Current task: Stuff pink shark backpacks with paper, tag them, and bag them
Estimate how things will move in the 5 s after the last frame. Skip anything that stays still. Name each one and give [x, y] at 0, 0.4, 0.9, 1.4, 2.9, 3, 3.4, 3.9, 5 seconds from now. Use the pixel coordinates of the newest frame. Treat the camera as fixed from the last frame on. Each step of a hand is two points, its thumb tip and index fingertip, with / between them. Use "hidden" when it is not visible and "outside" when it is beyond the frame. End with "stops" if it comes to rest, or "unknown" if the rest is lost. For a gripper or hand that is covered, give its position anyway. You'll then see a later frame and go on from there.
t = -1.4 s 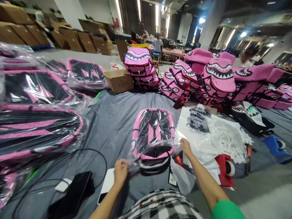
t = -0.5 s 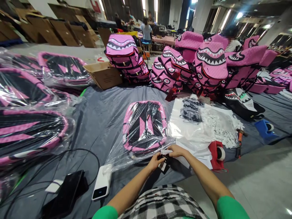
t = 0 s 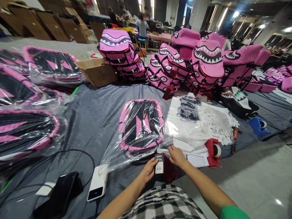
clear plastic bag: [140, 134] [138, 134] [138, 134] [138, 134] [139, 135] [140, 135] [146, 131] [145, 134] [142, 152]
black and red hang tags: [162, 166] [164, 168] [161, 169] [162, 170] [167, 154] [161, 151] hidden hidden hidden
left hand: [161, 158]/[161, 157] [163, 159]/[162, 159] [160, 159]/[159, 160] [160, 161]/[163, 162] [163, 158]/[169, 154] [160, 151]/[165, 144] unknown
right hand: [171, 156]/[167, 150] [163, 164]/[162, 170] [168, 162]/[168, 162] [167, 162]/[170, 168] [168, 137]/[166, 137] [171, 131]/[169, 133] [175, 143]/[170, 141] [180, 151]/[179, 149] [188, 177]/[189, 177]

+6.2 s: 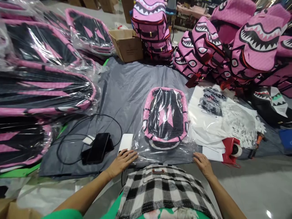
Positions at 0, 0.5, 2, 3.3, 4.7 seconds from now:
clear plastic bag: [165, 128] [164, 125] [164, 124] [163, 121] [165, 122]
strip of clear tape: hidden hidden hidden [243, 164] [164, 137]
left hand: [129, 159]/[138, 156] [127, 157]/[135, 153] [161, 145]/[159, 144] [163, 140]/[156, 142] [160, 139]/[159, 141]
right hand: [196, 159]/[191, 157] [194, 156]/[189, 155] [198, 144]/[195, 146] [246, 163]/[243, 168] [171, 140]/[172, 137]

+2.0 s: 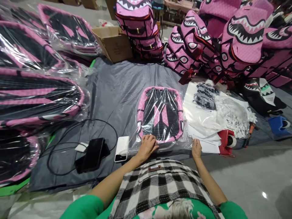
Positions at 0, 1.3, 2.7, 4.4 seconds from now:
strip of clear tape: hidden [238, 154] [161, 136] hidden
left hand: [158, 145]/[156, 144] [160, 139]/[153, 142] [157, 138]/[156, 141] [143, 137]/[142, 140]
right hand: [195, 140]/[192, 142] [240, 153]/[238, 157] [168, 139]/[169, 135] unknown

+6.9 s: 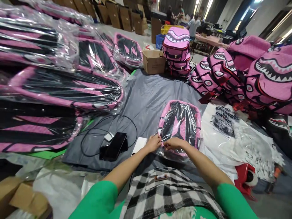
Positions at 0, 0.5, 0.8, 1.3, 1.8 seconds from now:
right hand: [166, 151]/[167, 151] [166, 147]/[168, 144] [164, 150]/[167, 144] [164, 149]/[169, 144] [172, 139]/[171, 137]

